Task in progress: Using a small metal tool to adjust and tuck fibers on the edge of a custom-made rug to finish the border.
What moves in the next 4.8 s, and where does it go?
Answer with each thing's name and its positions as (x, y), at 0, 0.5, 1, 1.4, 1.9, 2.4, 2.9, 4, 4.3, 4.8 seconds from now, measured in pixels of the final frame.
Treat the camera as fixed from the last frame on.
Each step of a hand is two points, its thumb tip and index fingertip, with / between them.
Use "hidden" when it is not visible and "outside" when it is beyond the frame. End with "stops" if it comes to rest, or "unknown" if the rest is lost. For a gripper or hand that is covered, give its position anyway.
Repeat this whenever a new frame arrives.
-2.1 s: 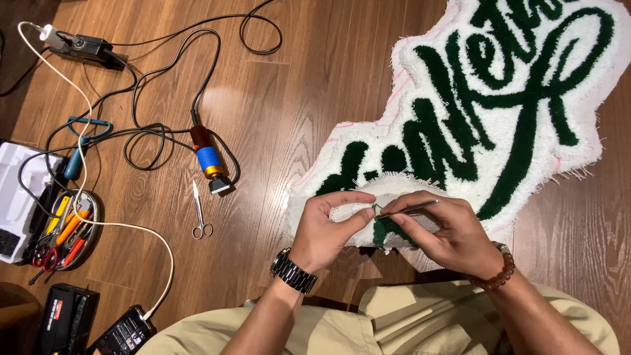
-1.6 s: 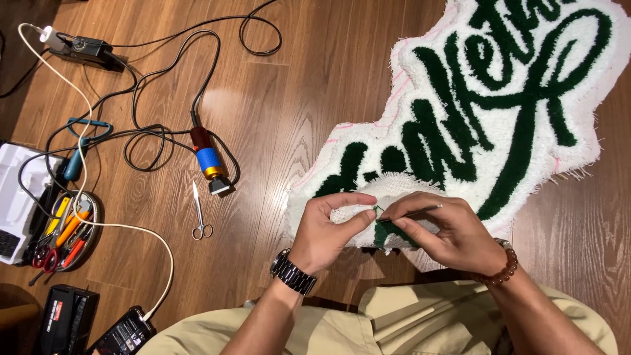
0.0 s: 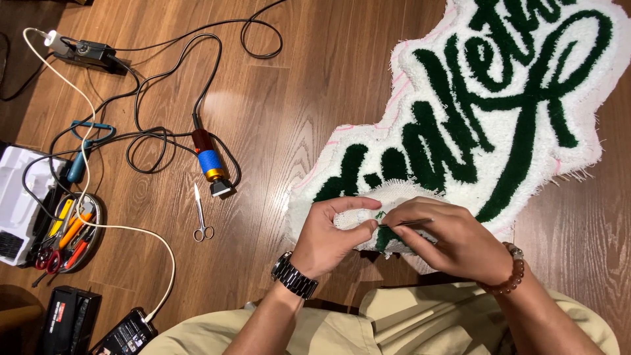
small metal tweezers: (407, 223) (408, 208) (409, 210) (409, 213) (416, 199) (409, 210) (421, 196) (410, 206) (418, 201) (409, 210)
right hand: (403, 231)/(390, 226) (398, 224)/(388, 216) (399, 224)/(392, 215) (401, 226)/(392, 217) (405, 213)/(398, 207) (399, 223)/(392, 217) (409, 208)/(404, 202) (398, 220)/(393, 211) (405, 214)/(398, 208) (395, 222)/(391, 215)

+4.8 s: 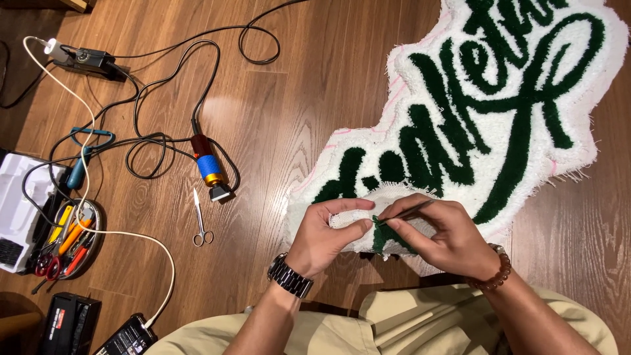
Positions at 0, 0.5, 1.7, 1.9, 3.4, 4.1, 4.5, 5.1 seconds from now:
white tufted rug with green lettering: (464, 128) (464, 129) (466, 130) (466, 131) (459, 142) (459, 138) (461, 113) (452, 112)
small metal tweezers: (406, 212) (419, 197) (421, 194) (440, 174) (378, 234) (390, 204) (392, 173) (343, 206)
left hand: (369, 230)/(370, 207) (370, 231)/(371, 208) (368, 229)/(373, 206) (371, 235)/(360, 199) (302, 322)/(298, 325) (299, 315)/(300, 311) (289, 270)/(287, 255) (300, 237)/(284, 236)
right hand: (393, 225)/(388, 217) (406, 211)/(401, 204) (408, 204)/(405, 196) (432, 184)/(428, 176) (367, 262)/(394, 260) (381, 270)/(391, 228) (369, 217)/(397, 186) (335, 229)/(351, 219)

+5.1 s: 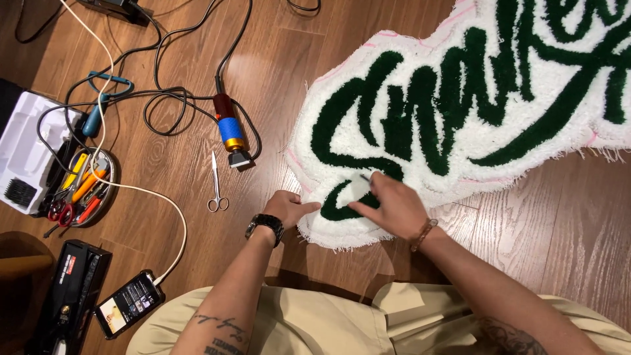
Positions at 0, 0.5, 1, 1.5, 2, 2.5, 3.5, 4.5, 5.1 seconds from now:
small metal tweezers: (366, 179) (371, 186) (384, 177) (384, 177) (383, 175) (386, 173) (392, 189) (426, 142) (430, 154)
left hand: (318, 208)/(301, 206) (330, 219)/(315, 216) (316, 207)/(305, 222) (319, 223)/(304, 220) (319, 224)/(311, 216) (320, 232)/(314, 212) (320, 241)/(305, 203) (373, 195)/(384, 169) (374, 191)/(376, 165)
right hand: (355, 202)/(372, 194) (353, 212)/(375, 202) (368, 188)/(384, 193) (367, 188)/(384, 192) (367, 187)/(383, 191) (371, 181)/(386, 190) (373, 206)/(384, 203) (401, 177)/(405, 162) (427, 165)/(414, 150)

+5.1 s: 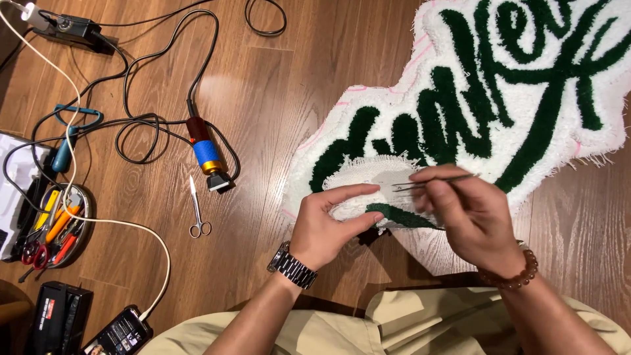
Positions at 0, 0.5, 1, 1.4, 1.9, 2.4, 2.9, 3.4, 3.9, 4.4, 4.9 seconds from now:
small metal tweezers: (434, 181) (413, 201) (410, 204) (410, 206) (422, 190) (415, 204) (412, 205) (418, 197) (409, 212) (411, 193) (414, 200)
right hand: (431, 193)/(416, 177) (401, 216)/(395, 197) (400, 219)/(392, 203) (398, 217)/(390, 203) (410, 200)/(404, 191) (404, 208)/(397, 202) (401, 210)/(394, 205) (407, 207)/(403, 199) (397, 212)/(388, 206) (399, 209)/(390, 202) (404, 210)/(397, 200)

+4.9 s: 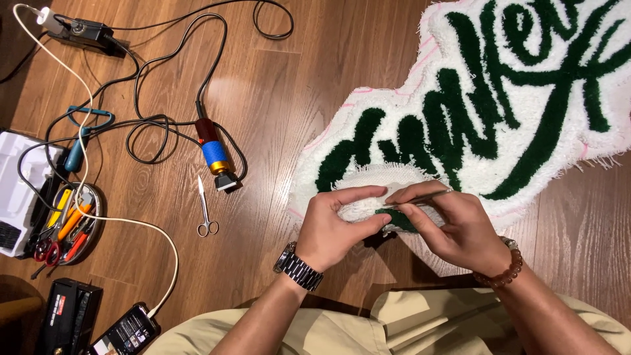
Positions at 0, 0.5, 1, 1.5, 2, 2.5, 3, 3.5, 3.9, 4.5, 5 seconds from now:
small metal tweezers: (419, 199) (410, 216) (406, 216) (415, 215) (445, 192) (421, 211) (413, 217) (438, 193) (456, 190) (415, 208) (467, 168)
left hand: (385, 222)/(383, 191) (384, 221)/(382, 190) (382, 218)/(379, 187) (382, 218)/(379, 188) (383, 218)/(378, 188) (383, 218)/(380, 189) (381, 219)/(380, 189) (384, 220)/(380, 190) (379, 215)/(377, 189) (382, 222)/(383, 190) (367, 236)/(364, 219)
right hand: (409, 209)/(402, 200) (401, 215)/(390, 209) (398, 213)/(394, 206) (399, 211)/(394, 207) (425, 192)/(425, 186) (403, 213)/(398, 206) (399, 213)/(391, 210) (418, 201)/(416, 192) (453, 194)/(441, 201) (396, 205)/(414, 221) (437, 183)/(478, 185)

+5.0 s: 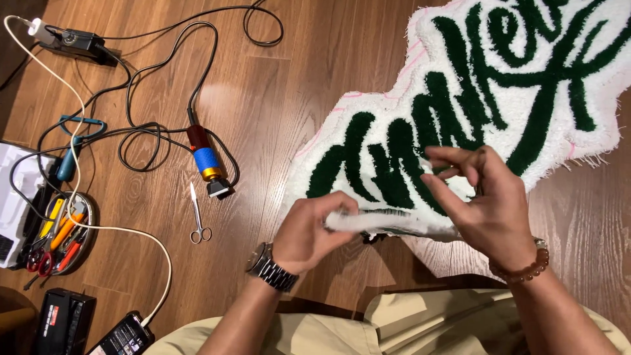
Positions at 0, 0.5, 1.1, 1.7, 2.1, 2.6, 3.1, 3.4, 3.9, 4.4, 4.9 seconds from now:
white tufted rug with green lettering: (480, 111) (484, 121) (464, 121) (317, 197) stops
small metal tweezers: (456, 170) (359, 245) (357, 215) (365, 200) (230, 239) (109, 242) hidden hidden hidden hidden hidden
left hand: (360, 238)/(357, 221) (323, 285)/(326, 282) (276, 270)/(295, 255) (250, 254)/(249, 244) (224, 239)/(227, 229) (105, 244)/(107, 243) (114, 237)/(116, 241) (119, 238)/(122, 244) (124, 236)/(129, 241) (129, 235)/(130, 233) (112, 233)/(111, 234)
right hand: (428, 184)/(467, 186) (362, 309)/(372, 259) (349, 259)/(364, 228) (366, 217)/(354, 192) (236, 255)/(237, 249) (263, 261)/(265, 254) (258, 271)/(258, 264) stops

